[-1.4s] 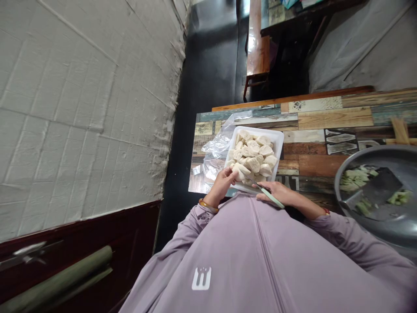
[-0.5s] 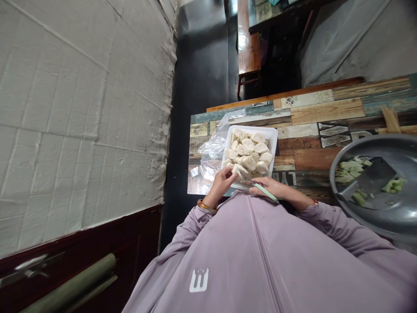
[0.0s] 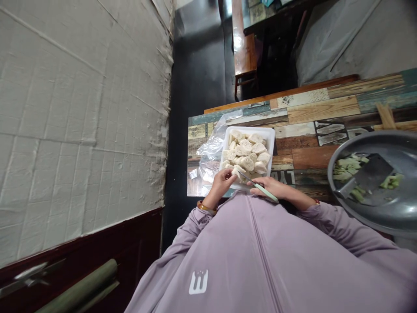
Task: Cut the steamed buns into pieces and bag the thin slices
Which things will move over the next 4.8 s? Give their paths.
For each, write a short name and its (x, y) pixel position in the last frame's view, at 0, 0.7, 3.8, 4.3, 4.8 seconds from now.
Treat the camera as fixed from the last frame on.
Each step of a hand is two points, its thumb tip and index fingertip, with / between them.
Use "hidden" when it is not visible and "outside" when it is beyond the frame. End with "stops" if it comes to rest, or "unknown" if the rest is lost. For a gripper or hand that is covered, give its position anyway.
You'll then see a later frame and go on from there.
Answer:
green-handled scissors: (263, 190) (287, 174) (286, 164) (286, 164) hidden
steamed bun piece: (238, 173) (235, 163) hidden hidden hidden
left hand: (237, 176)/(236, 175) (237, 162)/(235, 160) unknown
right hand: (250, 192)/(248, 187) (279, 167)/(277, 162) unknown

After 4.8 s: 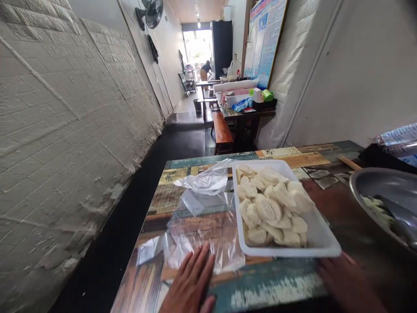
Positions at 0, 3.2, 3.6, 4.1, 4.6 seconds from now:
clear plastic bag: (202, 222) (202, 222) (202, 216) (198, 213) (195, 210)
right hand: (322, 270)/(305, 260) (283, 244)/(280, 239) (289, 288)/(279, 266) (278, 289)/(267, 276) (281, 294)/(271, 286)

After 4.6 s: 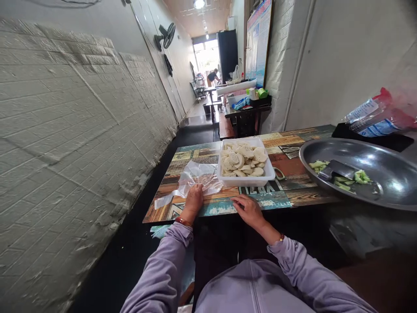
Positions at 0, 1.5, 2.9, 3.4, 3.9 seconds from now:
clear plastic bag: (197, 181) (232, 201) (225, 201) (220, 211) (220, 212)
left hand: (200, 192)/(205, 191) (216, 208)/(211, 193) (217, 217)/(223, 218) (216, 212)/(217, 219) (219, 218)/(219, 213)
right hand: (234, 203)/(229, 201) (236, 208)/(238, 214) (246, 200)/(245, 197) unknown

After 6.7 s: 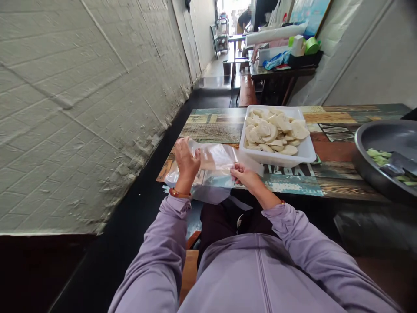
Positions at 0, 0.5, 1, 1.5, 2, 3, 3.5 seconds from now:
clear plastic bag: (210, 170) (204, 170) (202, 168) (199, 161) (203, 159) (210, 156) (210, 156)
large steel bowl: (393, 158) (393, 158) (393, 158) (393, 158) (393, 158) (372, 131) (346, 114)
left hand: (199, 152)/(192, 141) (224, 172)/(223, 164) (224, 169)/(223, 162) (233, 161)/(231, 151) unknown

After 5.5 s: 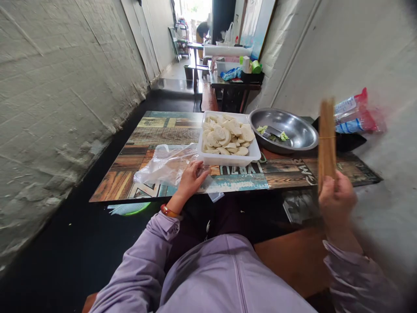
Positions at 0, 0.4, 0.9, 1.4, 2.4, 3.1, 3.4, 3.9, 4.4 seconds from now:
bundle of bamboo skewers: (327, 148) (223, 174) (231, 173) (228, 172) (221, 171) (239, 174) (248, 176) (262, 168) (280, 185)
left hand: (208, 171)/(204, 164) (200, 171)/(195, 159) (211, 179)/(215, 170) (212, 181)/(216, 170) (205, 173)/(202, 163) (225, 180)/(228, 167) (231, 177)/(234, 171) (245, 195)/(240, 204) (235, 197)/(249, 206)
right hand: (325, 180)/(326, 169) (246, 181)/(241, 175) (245, 181)/(243, 170) (245, 174)/(244, 173) (234, 177)/(232, 171) (245, 178)/(243, 174) (254, 180)/(252, 175) (274, 191)/(272, 189) (279, 175)/(274, 184)

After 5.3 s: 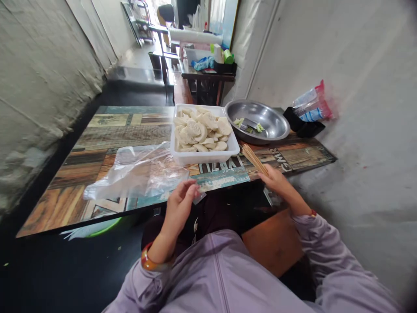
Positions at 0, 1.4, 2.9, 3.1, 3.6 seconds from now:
left hand: (196, 185)/(196, 182) (188, 173)/(186, 172) stops
right hand: (258, 174)/(258, 172) (267, 167)/(266, 169) (271, 169)/(269, 174) (265, 167)/(266, 169) (264, 169)/(266, 170)

